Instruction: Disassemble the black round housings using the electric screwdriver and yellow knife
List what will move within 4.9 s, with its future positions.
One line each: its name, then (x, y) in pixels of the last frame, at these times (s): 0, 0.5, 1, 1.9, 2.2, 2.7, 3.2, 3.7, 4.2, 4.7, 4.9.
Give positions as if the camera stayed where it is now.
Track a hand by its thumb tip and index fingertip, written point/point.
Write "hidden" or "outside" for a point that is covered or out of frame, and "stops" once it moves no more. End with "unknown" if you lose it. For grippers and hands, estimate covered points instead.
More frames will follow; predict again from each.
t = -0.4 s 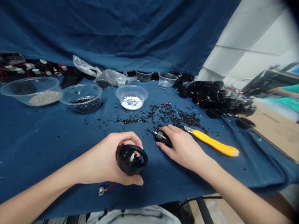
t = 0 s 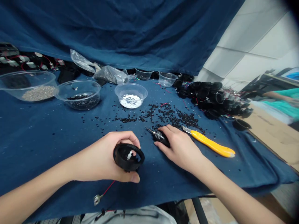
black round housing with wires: (128, 157) (123, 128) (126, 105) (125, 103) (125, 105) (125, 108) (121, 105) (110, 113) (118, 113) stops
black electric screwdriver: (163, 138) (180, 147) (170, 141) (170, 144) (172, 141) (184, 146) (221, 163) (232, 173) (190, 154) (165, 148) (166, 147)
left hand: (139, 180)/(138, 154) (136, 141)/(133, 110) (138, 114)/(134, 103) (137, 109)/(131, 103) (137, 112)/(132, 106) (137, 115)/(132, 108) (132, 112)/(127, 103) (123, 121)/(117, 100) (128, 121)/(125, 105) (127, 122)/(124, 109) (128, 121)/(125, 109)
right hand: (158, 142)/(159, 134) (151, 120)/(156, 114) (143, 113)/(150, 108) (144, 119)/(150, 114) (145, 117)/(150, 112) (154, 125)/(156, 114) (213, 158)/(174, 131) (231, 145)/(178, 147) (167, 115)/(147, 122) (139, 118)/(137, 123) (139, 117)/(137, 121)

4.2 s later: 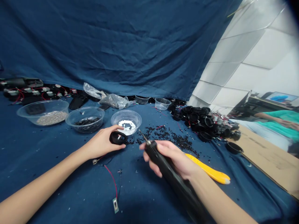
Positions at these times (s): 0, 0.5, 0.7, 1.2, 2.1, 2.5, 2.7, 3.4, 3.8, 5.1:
black round housing with wires: (118, 138) (116, 139) (117, 139) (117, 139) (117, 137) (116, 138) (116, 139) (116, 139) (116, 140) (114, 143)
black electric screwdriver: (174, 179) (159, 174) (160, 173) (162, 175) (165, 171) (177, 176) (184, 177) (189, 188) (184, 186) (164, 180)
left hand: (126, 146)/(125, 131) (126, 146)/(124, 134) (126, 146)/(124, 134) (127, 146)/(124, 134) (127, 145)/(124, 134) (126, 145)/(123, 134) (126, 145)/(123, 134) (126, 145)/(123, 135) (126, 146)/(123, 134) (123, 151)/(122, 135)
right hand: (155, 145)/(141, 149) (136, 143)/(135, 148) (136, 142)/(135, 146) (137, 145)/(135, 149) (140, 143)/(139, 145) (173, 145)/(147, 150) (180, 144)/(155, 150) (193, 162)/(156, 180) (177, 156)/(145, 171) (151, 154)/(153, 147)

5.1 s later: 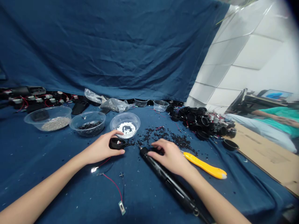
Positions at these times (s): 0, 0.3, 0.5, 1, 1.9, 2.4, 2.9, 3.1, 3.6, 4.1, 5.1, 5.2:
black round housing with wires: (117, 144) (116, 148) (122, 154) (126, 172) hidden hidden (128, 173) (126, 174) (127, 174) (128, 175) (126, 173) (127, 172)
black electric screwdriver: (165, 177) (157, 166) stops
yellow utility knife: (203, 165) (197, 162) (197, 156) (149, 181) (149, 179) (158, 175) (152, 174) (145, 176) (147, 176) (150, 175) (155, 178) (158, 180)
left hand: (125, 151)/(125, 136) (123, 160)/(129, 138) (126, 171)/(136, 147) (131, 198)/(138, 169) unknown
right hand: (152, 153)/(154, 146) (193, 162)/(193, 158) (193, 158)/(193, 155) (154, 198)/(153, 176) (148, 204)/(150, 182) (149, 201)/(150, 177) (155, 189)/(153, 174) (152, 193)/(151, 174) (155, 192)/(153, 176) (158, 191)/(154, 176) (161, 196)/(157, 176) (163, 199)/(160, 175)

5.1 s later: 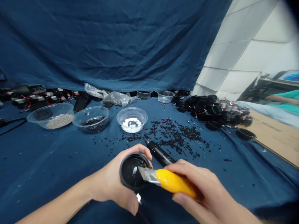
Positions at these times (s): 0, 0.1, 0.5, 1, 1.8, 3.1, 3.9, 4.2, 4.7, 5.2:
black round housing with wires: (135, 171) (135, 170) (135, 174) (144, 180) (141, 177) (138, 174) (138, 174) (136, 175) (137, 177) (137, 179)
yellow utility knife: (172, 181) (176, 182) (173, 183) (179, 191) (171, 189) (167, 189) (166, 191) (166, 192) (167, 196) (167, 194)
left hand: outside/(148, 164) outside/(147, 167) (131, 203)/(158, 177) (138, 198)/(164, 170) (161, 207)/(157, 167) (156, 194)/(153, 168) (156, 196)/(153, 170) (152, 191)/(152, 169) (153, 192)/(153, 170) (150, 201)/(154, 173)
right hand: (177, 197)/(169, 173) (178, 199)/(172, 171) (179, 200)/(170, 175) (184, 203)/(174, 181) (181, 199)/(174, 178) (176, 204)/(170, 181) (176, 207)/(171, 184) (170, 205)/(167, 183) (172, 207)/(166, 181) (174, 211)/(168, 182)

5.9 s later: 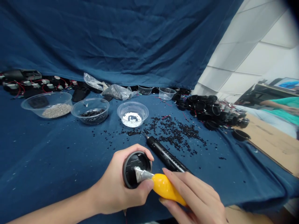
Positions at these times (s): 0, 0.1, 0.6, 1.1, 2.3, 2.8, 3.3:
black round housing with wires: (137, 169) (137, 168) (141, 171) (144, 174) (141, 175) (140, 172) (141, 171)
yellow utility knife: (164, 187) (164, 185) (168, 189) (174, 188) (169, 190) (168, 188) (168, 188)
left hand: (150, 181)/(151, 163) (151, 180)/(150, 162) (162, 211)/(156, 162) outside/(152, 157) (160, 199)/(158, 168) (159, 188)/(155, 165) (159, 187)/(155, 163)
right hand: (169, 198)/(166, 175) (166, 195)/(164, 174) (172, 202)/(167, 176) (184, 203)/(175, 176) (175, 205)/(169, 178) (173, 202)/(170, 177) (172, 197)/(169, 175)

